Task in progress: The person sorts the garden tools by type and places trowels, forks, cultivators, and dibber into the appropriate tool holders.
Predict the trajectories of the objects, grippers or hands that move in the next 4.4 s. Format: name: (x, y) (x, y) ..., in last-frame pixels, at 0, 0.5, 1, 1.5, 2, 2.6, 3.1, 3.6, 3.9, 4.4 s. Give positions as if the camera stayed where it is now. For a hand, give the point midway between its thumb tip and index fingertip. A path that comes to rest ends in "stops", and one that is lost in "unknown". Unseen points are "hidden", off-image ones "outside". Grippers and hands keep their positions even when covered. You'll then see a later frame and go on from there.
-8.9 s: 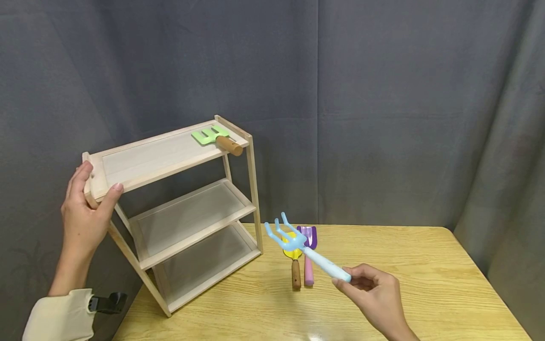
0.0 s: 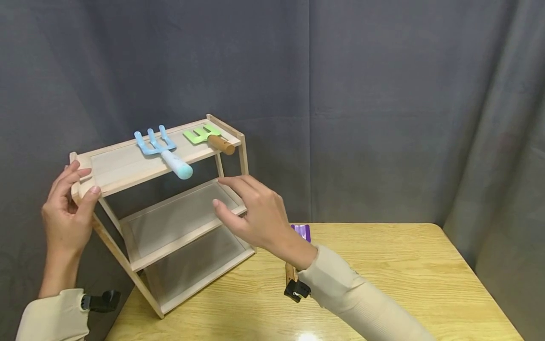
right hand: (222, 190) (243, 209) (259, 219) (277, 225) (291, 227) (303, 228) (311, 231) (315, 240) (315, 244) (311, 253)

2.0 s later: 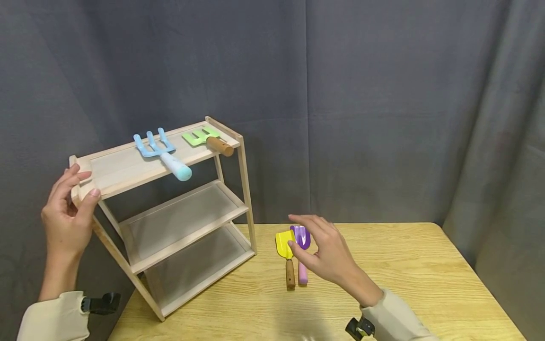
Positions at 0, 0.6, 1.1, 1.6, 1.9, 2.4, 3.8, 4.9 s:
right hand: (290, 227) (303, 228) (311, 231) (315, 240) (315, 244) (310, 254) (304, 268) (305, 268)

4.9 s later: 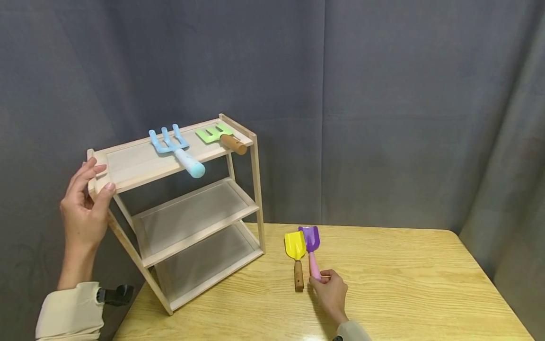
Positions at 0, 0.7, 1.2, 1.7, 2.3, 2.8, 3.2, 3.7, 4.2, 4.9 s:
purple trowel with pink handle: (312, 253) (315, 253) (321, 253) (324, 255) (326, 255) (328, 258) (329, 257) (325, 261) (320, 262) (312, 260)
right hand: (314, 270) (321, 268) (326, 267) (330, 268) (334, 270) (338, 273) (340, 274) (340, 279) (338, 281) (333, 281)

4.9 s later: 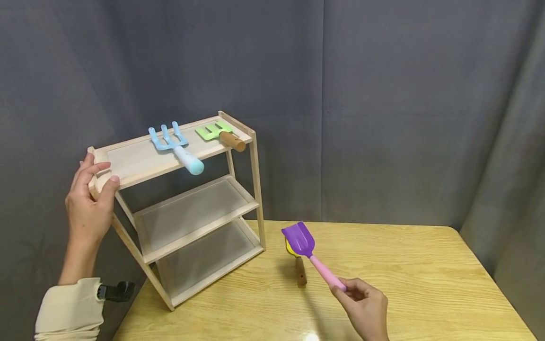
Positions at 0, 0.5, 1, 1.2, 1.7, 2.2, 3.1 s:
purple trowel with pink handle: (311, 257) (303, 254) (292, 250) (287, 246) (276, 234) (266, 222) hidden
right hand: (333, 278) (327, 275) (316, 271) (313, 269) (304, 258) (292, 245) unknown

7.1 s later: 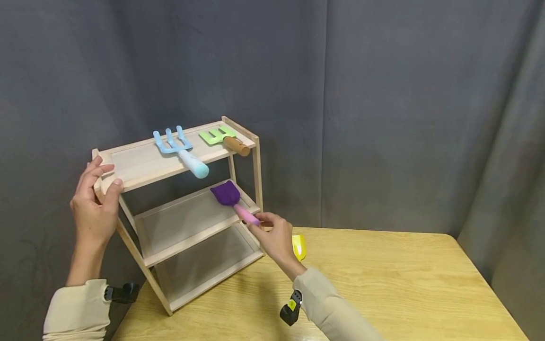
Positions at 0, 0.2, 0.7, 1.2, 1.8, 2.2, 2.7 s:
right hand: (255, 218) (256, 219) (257, 219) (267, 224) (277, 231) (285, 235) (294, 242)

